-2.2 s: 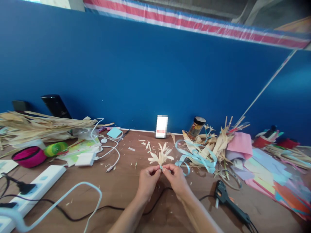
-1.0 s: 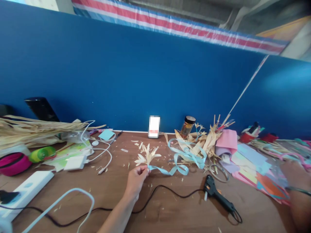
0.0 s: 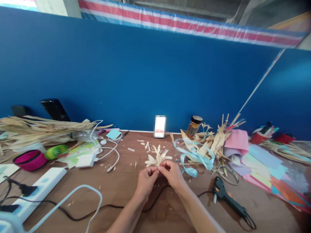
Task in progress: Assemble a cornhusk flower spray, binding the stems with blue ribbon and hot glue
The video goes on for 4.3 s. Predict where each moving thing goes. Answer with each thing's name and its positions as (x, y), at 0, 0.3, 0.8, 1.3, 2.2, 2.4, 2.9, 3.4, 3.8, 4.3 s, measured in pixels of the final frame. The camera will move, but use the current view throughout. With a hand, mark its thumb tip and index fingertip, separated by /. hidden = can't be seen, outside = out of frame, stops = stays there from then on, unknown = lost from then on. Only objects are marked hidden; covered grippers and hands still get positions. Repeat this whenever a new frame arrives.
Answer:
cornhusk flower spray: (158, 159) (159, 158) (159, 159) (159, 160) (156, 156) (153, 155) (157, 157) stops
left hand: (161, 170)/(162, 170) (161, 170)/(163, 170) (161, 169)/(162, 173) (160, 169)/(161, 172) (157, 167)/(158, 166) (154, 166)/(155, 165) (156, 170)/(157, 172) stops
right hand: (160, 167)/(159, 169) (160, 166)/(161, 168) (160, 164)/(163, 169) (160, 164)/(162, 170) (161, 165)/(160, 163) (165, 167)/(163, 166) (160, 164)/(158, 160) (162, 164)/(159, 162) (161, 162)/(160, 159) (159, 179)/(153, 172)

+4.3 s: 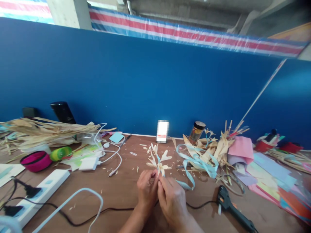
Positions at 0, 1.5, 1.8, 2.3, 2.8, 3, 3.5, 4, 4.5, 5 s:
cornhusk flower spray: (159, 162) (158, 159) (158, 159) (163, 163) (164, 166) (165, 167) (160, 163) (161, 163) (162, 164) (163, 164)
light blue ribbon: (189, 175) (190, 175) (190, 175) (191, 175) (178, 194) (178, 194) (173, 192) (189, 178) stops
left hand: (158, 175)/(158, 176) (159, 171)/(161, 171) (159, 171)/(160, 173) (163, 174)/(162, 178) (165, 177)/(164, 180) (166, 178)/(166, 182) (161, 174)/(160, 177) (162, 177)/(160, 179) (163, 177)/(161, 179) (165, 177)/(164, 178)
right hand: (162, 186)/(156, 177) (163, 170)/(163, 165) (163, 170)/(160, 169) (166, 165)/(165, 165) (166, 166)/(166, 169) (168, 165)/(166, 170) (169, 164)/(167, 164) (164, 164)/(163, 164) (166, 164)/(164, 166) (165, 166)/(164, 163)

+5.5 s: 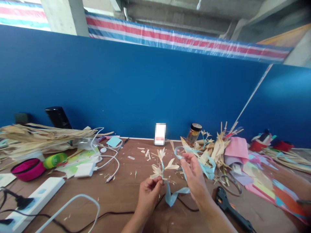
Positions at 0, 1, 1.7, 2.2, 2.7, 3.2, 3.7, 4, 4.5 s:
cornhusk flower spray: (162, 168) (164, 173) (164, 171) (164, 170) (162, 168) (160, 166) (157, 165) stops
light blue ribbon: (181, 191) (177, 193) (178, 192) (176, 193) (177, 192) (180, 190) (176, 192) (189, 188) (191, 188)
right hand: (183, 160)/(182, 156) (173, 169)/(171, 171) (169, 169)/(167, 169) (168, 169)/(169, 170) (169, 164)/(166, 163) (173, 160)/(169, 162) (178, 183)/(173, 183) (214, 202)/(208, 199) (229, 180)/(221, 177)

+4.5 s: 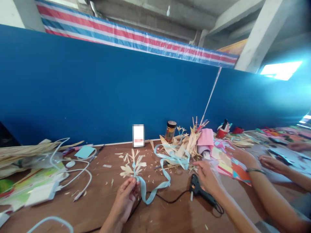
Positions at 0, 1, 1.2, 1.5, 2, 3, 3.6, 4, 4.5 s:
light blue ribbon: (166, 183) (160, 173) (161, 172) (161, 173) (161, 164) (159, 165) (159, 166) (145, 197) (161, 177)
right hand: (197, 167)/(192, 166) (137, 179)/(136, 182) (138, 178)/(138, 174) (140, 175)/(140, 180) (146, 172)/(146, 168) (142, 175)/(143, 176) (142, 176)/(142, 175) (143, 176)/(141, 175) (140, 181)/(136, 183)

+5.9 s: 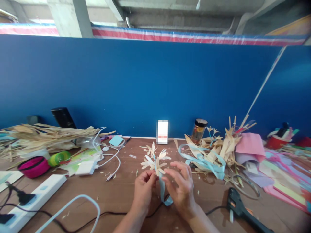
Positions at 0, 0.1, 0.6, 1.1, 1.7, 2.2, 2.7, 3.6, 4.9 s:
cornhusk flower spray: (155, 162) (156, 163) (159, 163) (158, 162) (162, 165) (164, 167) (164, 168) (159, 164) (162, 166)
left hand: (158, 173)/(157, 175) (158, 173)/(159, 175) (160, 177)/(161, 177) (159, 175)/(160, 175) (161, 177)/(163, 176) (163, 177)/(164, 176) (164, 179)/(166, 178) (159, 176)/(160, 176) (160, 179)/(163, 181)
right hand: (169, 176)/(166, 172) (172, 173)/(169, 169) (168, 175)/(166, 176) (166, 181)/(164, 176) (169, 170)/(165, 172) (167, 169)/(165, 176) (167, 170)/(163, 175) (176, 169)/(177, 163) (172, 176)/(169, 175)

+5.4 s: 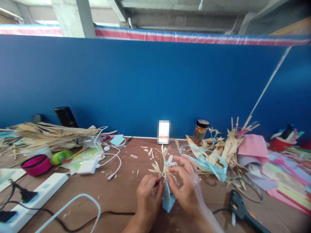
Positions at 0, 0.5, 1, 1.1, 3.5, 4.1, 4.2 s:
cornhusk flower spray: (164, 166) (165, 167) (157, 162) (157, 161) (155, 161) (158, 162) (159, 162)
light blue ribbon: (169, 202) (169, 202) (171, 201) (170, 201) (187, 184) (188, 188) (189, 188)
left hand: (161, 182)/(164, 182) (163, 183)/(165, 182) (157, 173)/(158, 175) (157, 173)/(158, 174) (159, 178)/(155, 173) (161, 179)/(159, 177) (161, 179)/(159, 179)
right hand: (173, 174)/(171, 173) (174, 175)/(171, 174) (173, 173)/(174, 162) (173, 172)/(172, 163) (202, 228)/(198, 217) outside/(263, 225) outside/(262, 223)

